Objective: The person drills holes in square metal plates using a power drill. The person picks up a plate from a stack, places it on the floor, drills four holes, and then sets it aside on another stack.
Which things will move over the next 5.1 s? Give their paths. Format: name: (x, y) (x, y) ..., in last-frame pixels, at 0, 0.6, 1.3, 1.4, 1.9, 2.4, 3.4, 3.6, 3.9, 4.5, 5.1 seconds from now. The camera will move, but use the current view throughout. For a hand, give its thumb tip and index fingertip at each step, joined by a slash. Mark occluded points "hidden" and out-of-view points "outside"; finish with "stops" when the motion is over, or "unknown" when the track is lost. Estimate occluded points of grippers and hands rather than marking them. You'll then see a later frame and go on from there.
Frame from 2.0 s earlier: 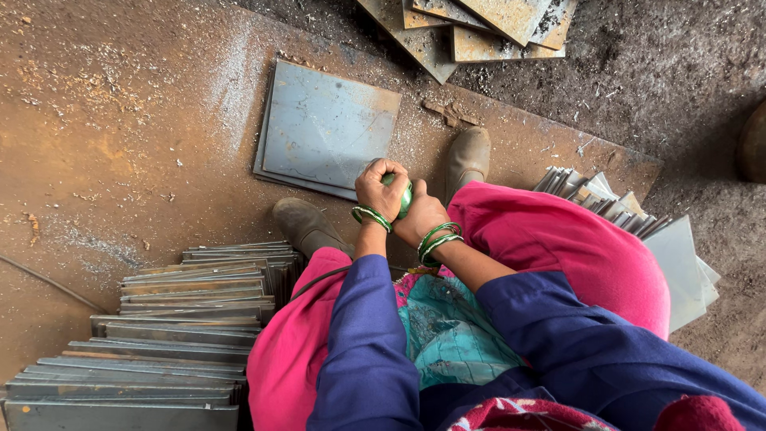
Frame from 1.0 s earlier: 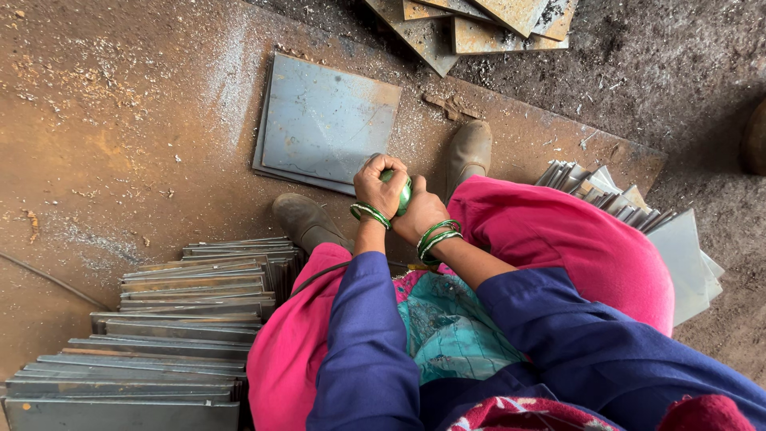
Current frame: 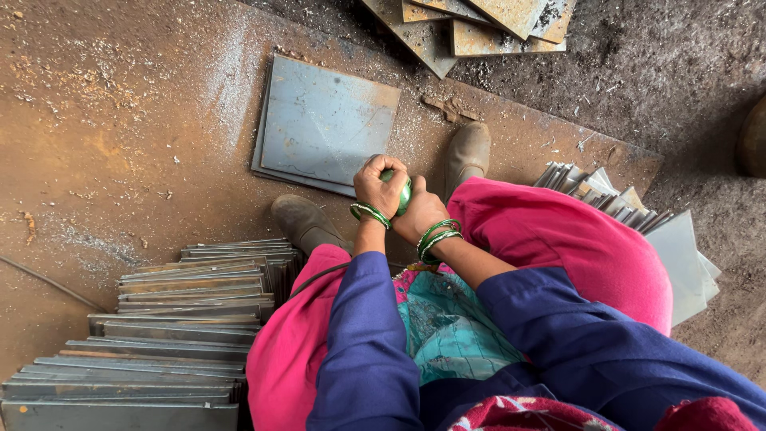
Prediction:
green power drill: (402, 192) (403, 190) (402, 191) (402, 190) (402, 190) (401, 190) (404, 188) (419, 183) (410, 155) (409, 150) (407, 147)
left hand: (400, 168)/(398, 169) (400, 168)/(399, 169) (399, 168)/(399, 169) (399, 169)/(399, 169) (399, 167)/(398, 168) (399, 166)/(398, 167) (403, 165)/(400, 165) (425, 152)/(415, 152) (465, 137)/(460, 137) (453, 122)/(448, 112) (450, 121)/(447, 115)
right hand: (389, 215)/(415, 185) (389, 215)/(415, 186) (389, 216)/(415, 187) (388, 216)/(415, 187) (388, 215)/(415, 185) (388, 215)/(414, 186) (389, 210)/(418, 185) (406, 202)/(433, 171) (438, 180)/(446, 165) (443, 164)/(448, 153) (446, 164)/(449, 153)

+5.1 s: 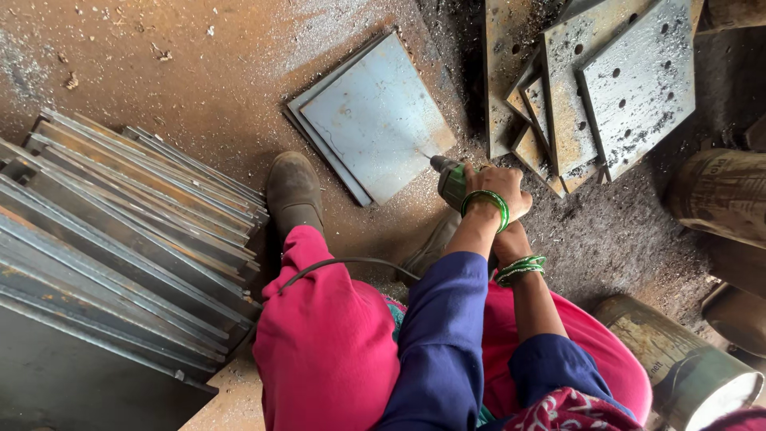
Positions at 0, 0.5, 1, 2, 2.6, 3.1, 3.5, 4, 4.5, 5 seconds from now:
left hand: (524, 193)/(514, 185) (521, 191)/(513, 181) (519, 191)/(511, 182) (499, 191)/(489, 188) (483, 183)/(476, 180) (478, 177)/(471, 176) (478, 175)/(472, 174) stops
right hand: (477, 219)/(478, 211) (478, 221)/(478, 212) (476, 220)/(478, 209) (453, 211)/(473, 197) (432, 203)/(464, 199) (429, 201)/(458, 198) (429, 199)/(458, 196) (436, 200)/(464, 192) stops

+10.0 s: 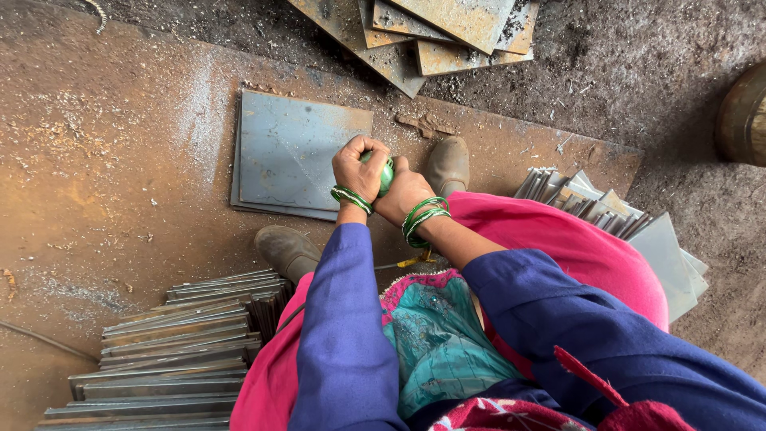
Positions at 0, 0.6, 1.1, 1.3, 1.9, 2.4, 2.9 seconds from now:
left hand: (381, 148)/(382, 151) (382, 147)/(383, 150) (383, 147)/(385, 150) (384, 147)/(385, 150) (383, 145)/(384, 149) (385, 143)/(386, 148) (430, 133)/(424, 130)
right hand: (367, 198)/(398, 169) (367, 197)/(399, 167) (370, 198)/(400, 167) (370, 198)/(400, 167) (370, 198)/(401, 166) (372, 196)/(402, 164) (402, 182)/(416, 150)

